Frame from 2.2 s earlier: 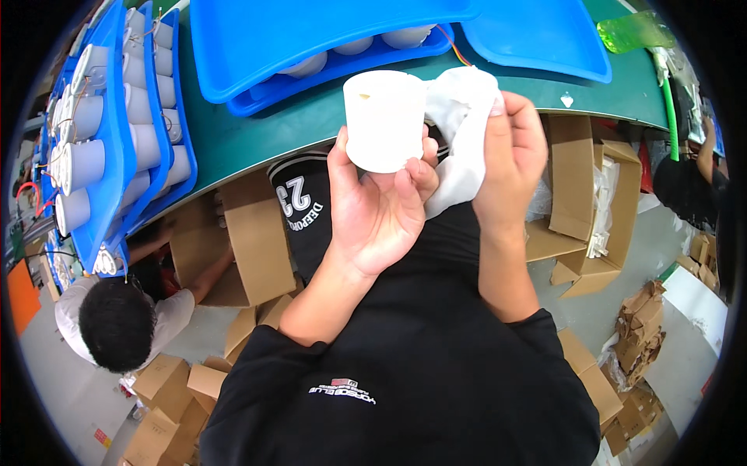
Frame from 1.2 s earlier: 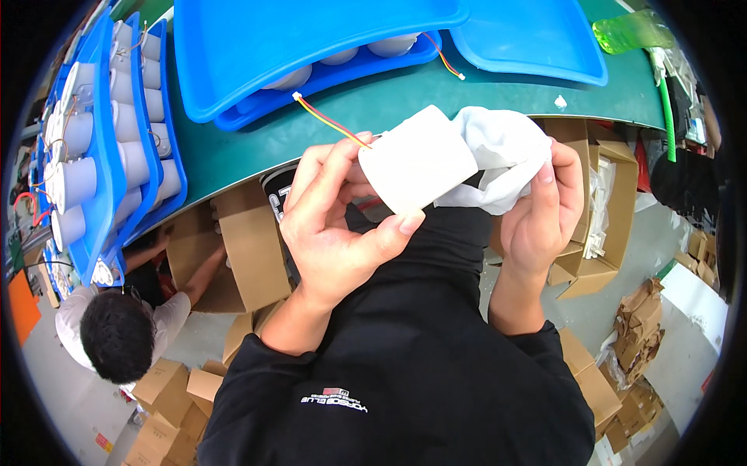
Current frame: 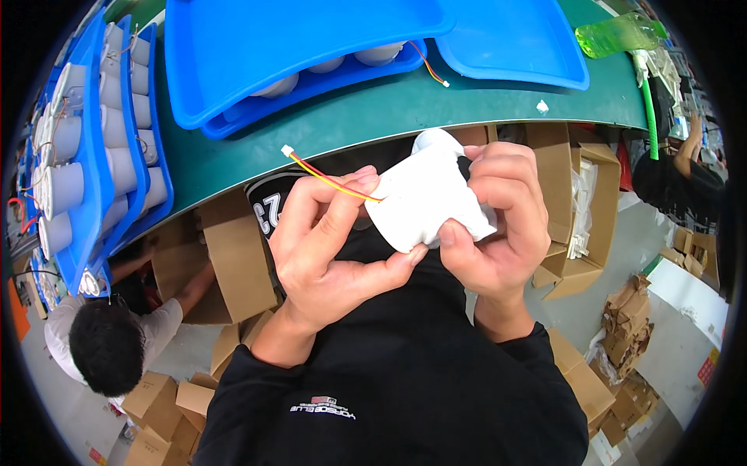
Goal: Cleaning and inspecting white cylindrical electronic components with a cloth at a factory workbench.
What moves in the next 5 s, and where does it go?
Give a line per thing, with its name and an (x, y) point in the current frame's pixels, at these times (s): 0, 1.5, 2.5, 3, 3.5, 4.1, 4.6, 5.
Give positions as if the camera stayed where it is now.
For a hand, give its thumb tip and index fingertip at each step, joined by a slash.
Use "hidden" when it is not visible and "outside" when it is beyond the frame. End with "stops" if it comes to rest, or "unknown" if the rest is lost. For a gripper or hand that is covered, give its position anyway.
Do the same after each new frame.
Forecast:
white cleaning cloth: (453, 190) (452, 199) (499, 184) (461, 196) (450, 205) (440, 210) stops
white cylindrical component with wires: (411, 200) (411, 199) (409, 207) (401, 205) (401, 215) (392, 216) stops
left hand: (412, 237)/(374, 168) (406, 241)/(370, 173) (404, 262)/(359, 178) (404, 251)/(361, 183) (402, 252)/(363, 188) (391, 254)/(356, 192) stops
right hand: (447, 210)/(466, 190) (435, 181)/(456, 186) (554, 175)/(518, 143) (457, 227)/(460, 192) (447, 229)/(448, 203) (436, 232)/(442, 211) (439, 230)/(445, 214) (449, 219)/(447, 206)

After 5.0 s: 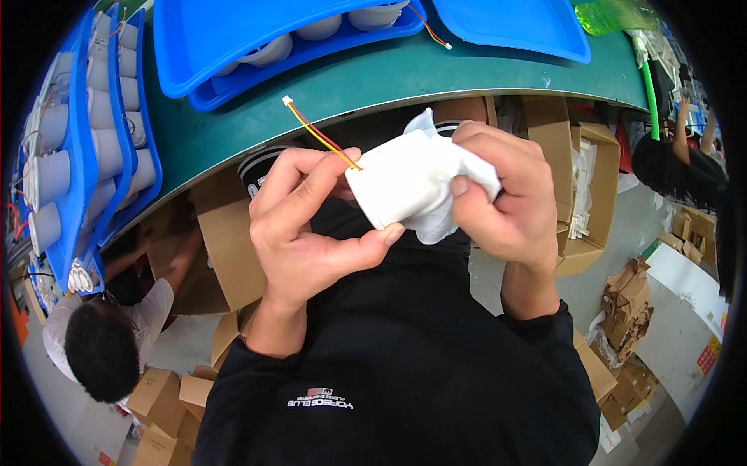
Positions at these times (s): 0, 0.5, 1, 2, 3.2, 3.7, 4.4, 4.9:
white cleaning cloth: (449, 177) (474, 177) (477, 170) (435, 114) (559, 153) (531, 150) (479, 138) (349, 108)
white cylindrical component with wires: (397, 178) (391, 174) (384, 160) (373, 119) (543, 3) outside outside outside
white cylindrical component with wires: (44, 226) (44, 226) (44, 226) (44, 226) (44, 226) (44, 226) (56, 177) (31, 242)
left hand: (390, 221)/(356, 149) (392, 226)/(347, 139) (376, 207)/(337, 123) (313, 130)/(398, 103) (547, 17)/outside outside (55, 172)/(43, 181) unknown
right hand: (457, 182)/(455, 168) (489, 172)/(474, 152) (501, 169)/(484, 146) (450, 62)/(389, 71) (588, 137)/(548, 113) (555, 141)/(531, 125) (519, 118)/(483, 81) (367, 115)/(346, 91)

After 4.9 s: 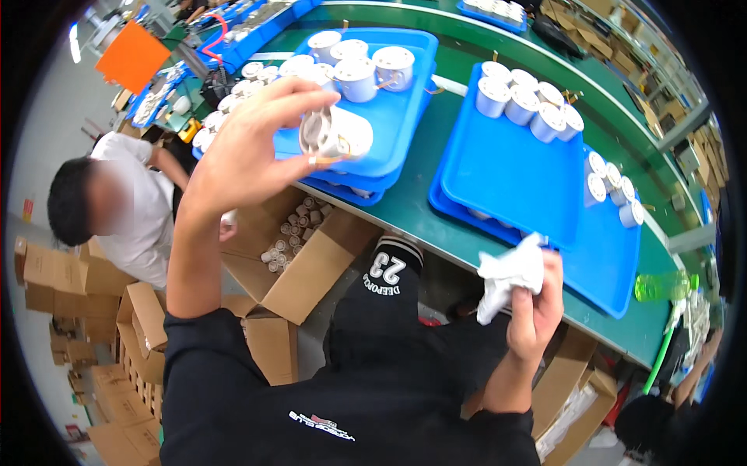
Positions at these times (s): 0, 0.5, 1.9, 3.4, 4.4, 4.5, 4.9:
white cleaning cloth: (511, 275) (470, 267) (505, 270) (491, 296) (547, 358) (529, 357) (523, 315)
white cylindrical component with wires: (336, 134) (435, 290) (474, 265) (460, 291) (485, 331) (485, 329) (483, 320)
left hand: (320, 158)/(334, 99) (428, 306)/(451, 267) (465, 292)/(463, 243) (443, 282)/(465, 274) (460, 342)/(471, 350) (461, 337)/(472, 348) (455, 327)/(470, 341)
right hand: (514, 282)/(515, 269) (468, 288)/(465, 270) (478, 288)/(489, 271) (494, 289)/(484, 275) (552, 344)/(553, 332) (527, 350)/(539, 334) (511, 321)/(530, 312)

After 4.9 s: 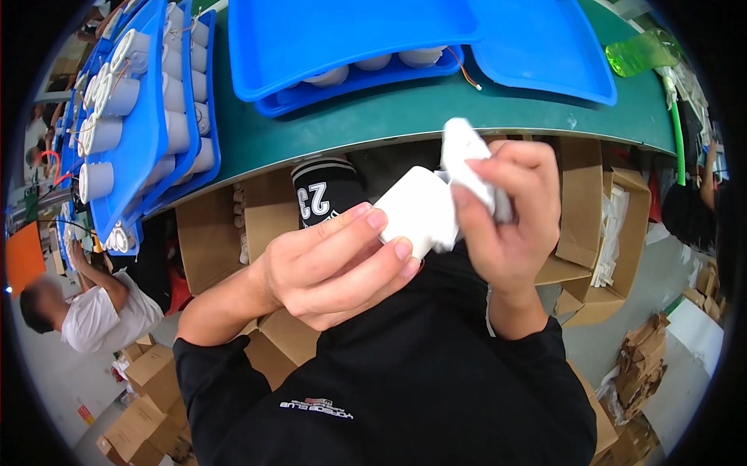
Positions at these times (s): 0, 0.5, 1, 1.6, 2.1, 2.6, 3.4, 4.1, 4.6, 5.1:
white cleaning cloth: (469, 172) (514, 181) (476, 167) (535, 194) (469, 222) (413, 217) (395, 60) (478, 28) (536, 134) (539, 201)
white cylindrical component with wires: (413, 212) (430, 236) (425, 239) (428, 239) (421, 239) (380, 168) outside outside (532, 49) (481, 184)
left hand: (381, 243)/(404, 257) (401, 274)/(422, 287) (392, 273)/(412, 286) (393, 281)/(414, 293) (373, 249)/(406, 282) (300, 152)/(346, 109) unknown
right hand: (459, 190)/(475, 165) (509, 189)/(534, 160) (479, 182)/(479, 154) (551, 189)/(548, 157) (477, 236)/(472, 204) (426, 191)/(423, 156) (454, 54)/(463, 25) (543, 25)/(531, 1) (568, 139)/(563, 104) (520, 223)/(535, 199)

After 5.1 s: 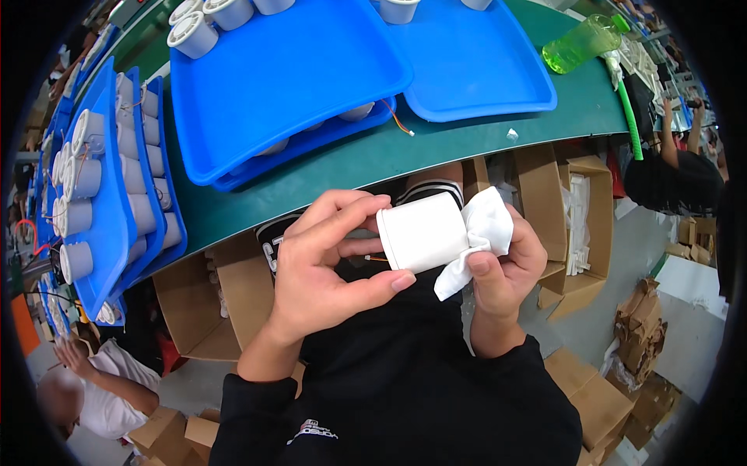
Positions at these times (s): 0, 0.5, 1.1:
white cleaning cloth: (481, 236) (484, 240) (508, 169)
white cylindrical component with wires: (423, 233) (423, 239) (430, 251)
left hand: (408, 275)/(391, 197) (411, 281)/(386, 223) (412, 281)/(400, 255)
right hand: (464, 262)/(478, 234) (442, 273)/(475, 248) (473, 184)/(504, 185)

